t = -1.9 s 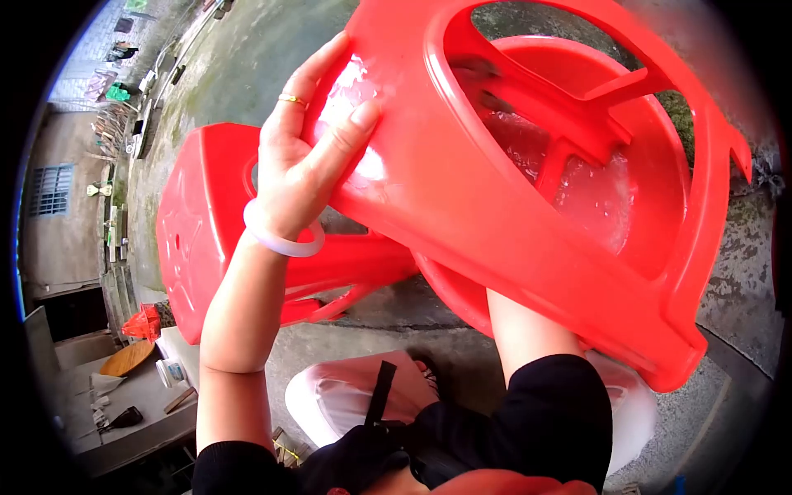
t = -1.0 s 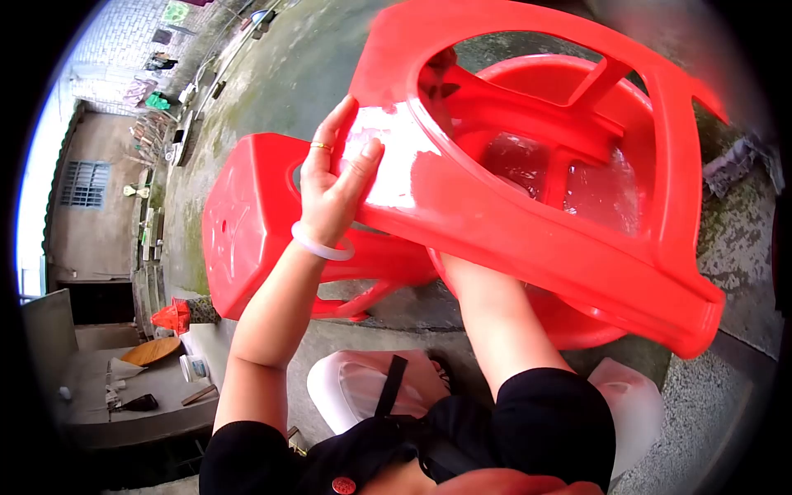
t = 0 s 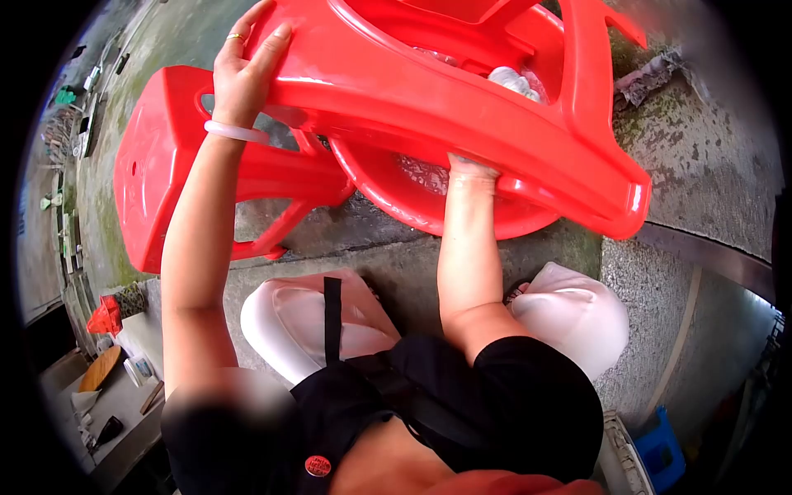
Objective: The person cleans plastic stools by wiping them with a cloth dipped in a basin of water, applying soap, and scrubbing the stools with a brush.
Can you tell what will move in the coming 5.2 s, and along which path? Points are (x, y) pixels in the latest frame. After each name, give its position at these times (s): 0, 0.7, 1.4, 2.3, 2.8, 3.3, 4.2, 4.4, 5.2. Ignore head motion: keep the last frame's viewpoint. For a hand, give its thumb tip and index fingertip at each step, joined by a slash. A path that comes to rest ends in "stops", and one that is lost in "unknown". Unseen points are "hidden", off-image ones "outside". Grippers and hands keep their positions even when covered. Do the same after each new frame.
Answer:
red plastic stool: (439, 99) (498, 136) (530, 79) (537, 54) (506, 93) (480, 91) (445, 75) (457, 79) (501, 97)
grey-green cloth: (511, 84) (406, 156) (610, 138) (613, 137) hidden hidden (521, 151) (521, 151) (490, 174)
left hand: (282, 26)/(274, 1) (473, 135)/(516, 53) (579, 14)/outside (573, 17)/outside (505, 133)/(517, 54) (512, 100)/(441, 74) (350, 124)/(322, 108) (373, 119)/(348, 89) (424, 136)/(382, 107)
right hand: (487, 84)/(486, 88) (399, 185)/(406, 167) (616, 187)/(627, 168) (631, 142)/(635, 131) (664, 142)/(654, 129) (625, 118)/(613, 129) (442, 194)/(448, 177) (443, 184)/(448, 172) (490, 164)/(492, 149)

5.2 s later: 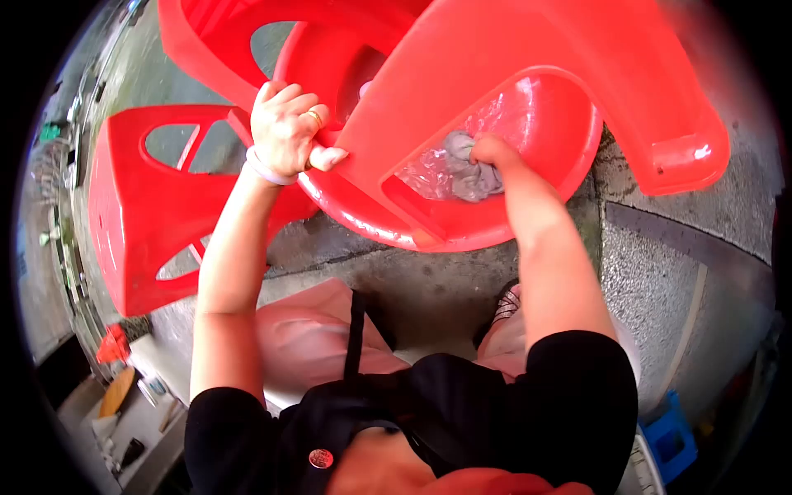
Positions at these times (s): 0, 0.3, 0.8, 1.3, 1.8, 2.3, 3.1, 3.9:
red plastic stool: (452, 87) (432, 55) (408, 56) (420, 96) (410, 71) (381, 46) (379, 12) (326, 184)
grey-green cloth: (470, 167) (428, 36) (361, 20) (490, 171) (385, 119) (448, 204) (590, 122) (442, 28)
left hand: (356, 154)/(307, 125) (364, 156)/(314, 122) (364, 173)/(319, 140) (376, 168)/(335, 134) (367, 175)/(332, 139) (376, 174)/(340, 129) (439, 110)/(371, 103) (197, 104)/(105, 104)
right hand: (468, 156)/(470, 138) (446, 46)/(446, 36) (362, 46)/(359, 28) (478, 135)/(486, 125) (402, 124)/(391, 116) (428, 191)/(420, 181) (624, 75)/(591, 66) outside

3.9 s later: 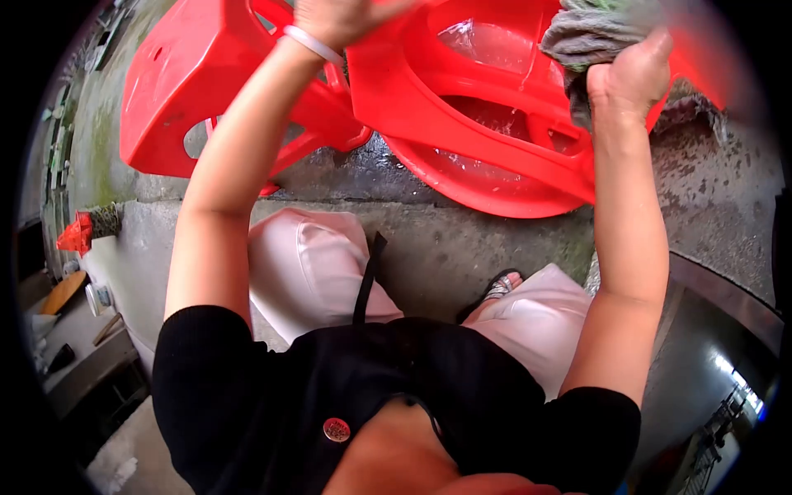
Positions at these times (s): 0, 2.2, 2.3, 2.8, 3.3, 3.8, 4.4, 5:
red plastic stool: (495, 80) hidden (478, 63) (482, 47) outside outside outside hidden
grey-green cloth: (594, 43) hidden (426, 81) (447, 96) stops

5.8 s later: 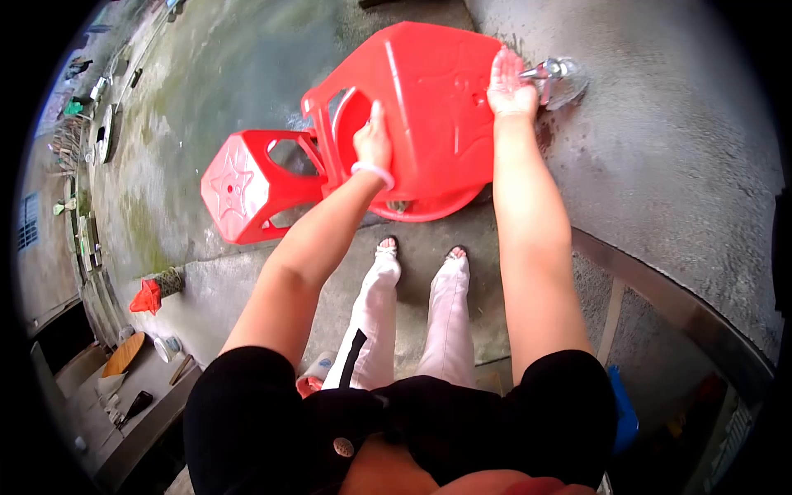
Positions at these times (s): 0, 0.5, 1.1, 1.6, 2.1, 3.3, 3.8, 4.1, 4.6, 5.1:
red plastic stool: (415, 109) (415, 130) (422, 119) (420, 117) (394, 127) (149, 68) (164, 15) outside (162, 47) (165, 54)
grey-green cloth: (377, 170) (377, 170) (377, 170) (377, 170) (377, 170) (377, 170) (377, 170) (377, 170) (398, 88) hidden
left hand: (376, 102)/(390, 131) (403, 114)/(406, 139) (395, 99)/(396, 121) (405, 91)/(415, 106) (356, 105)/(373, 123) (96, 130)/(105, 104) (94, 101)/(109, 74) (129, 80)/(146, 53) (110, 121)/(125, 89) (115, 112)/(125, 83)
right hand: (528, 69)/(518, 59) (467, 104)/(477, 94) (397, 97)/(403, 71) (460, 111)/(460, 99) (542, 92)/(550, 87) (552, 318)/(534, 315) (495, 339)/(495, 342) (398, 164)/(414, 161) (314, 93)/(356, 69) (327, 66)/(358, 55)

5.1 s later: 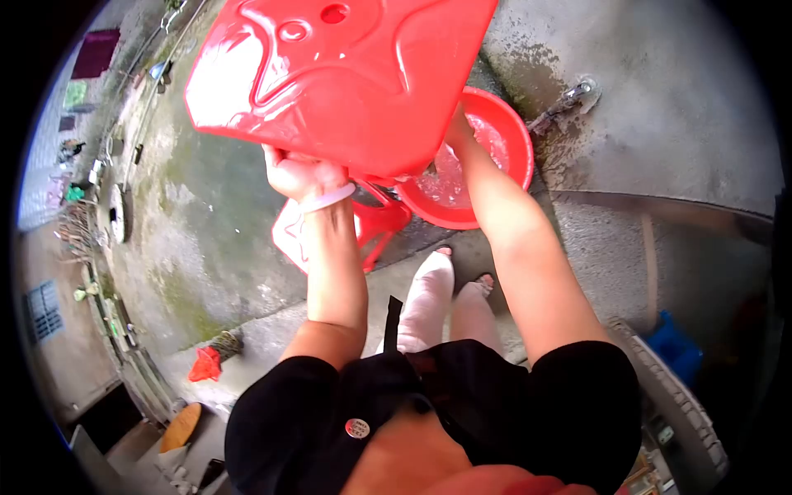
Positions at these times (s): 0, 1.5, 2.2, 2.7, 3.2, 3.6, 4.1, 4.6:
red plastic stool: (340, 80) (326, 81) (398, 78) (454, 81) (424, 136) (271, 236) (230, 269) (253, 286)
left hand: (266, 133)/(278, 104) (239, 102)/(271, 116) (269, 190)/(312, 181) (376, 140)/(412, 149) (336, 371)/(362, 336) (263, 472)/(253, 456) (182, 370)/(190, 364) (226, 340)/(227, 330)
right hand: (424, 104)/(440, 93) (548, 365)/(546, 365) (549, 390)/(547, 384) (570, 392)/(568, 387) (589, 356)/(587, 351) (571, 340)/(569, 333) (534, 352)/(536, 345) (441, 312)/(446, 308)

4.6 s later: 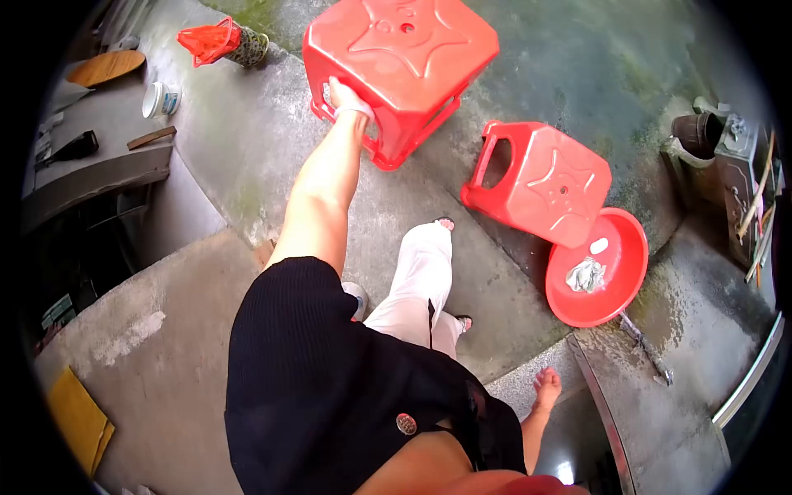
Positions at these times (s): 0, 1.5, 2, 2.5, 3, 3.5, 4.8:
red plastic stool: (396, 68) (368, 105) stops
red plastic stool: (538, 179) (538, 179) (527, 173) (553, 206) (607, 222) (608, 211) (584, 187)
grey-green cloth: (585, 276) (585, 276) (585, 276) (584, 273) (577, 270) (613, 287) (617, 278)
left hand: (329, 75)/(342, 67) (488, 235)/(481, 236) (462, 151)/(458, 154) (541, 148)/(546, 152) (638, 256)/(631, 246) (643, 252)/(640, 237) (643, 228)/(638, 223)
right hand: (546, 370)/(545, 367) (567, 358)/(565, 355) (559, 313)/(559, 311) (583, 274)/(599, 278) (567, 271)/(582, 269) (609, 297)/(621, 287) (606, 285)/(619, 282)

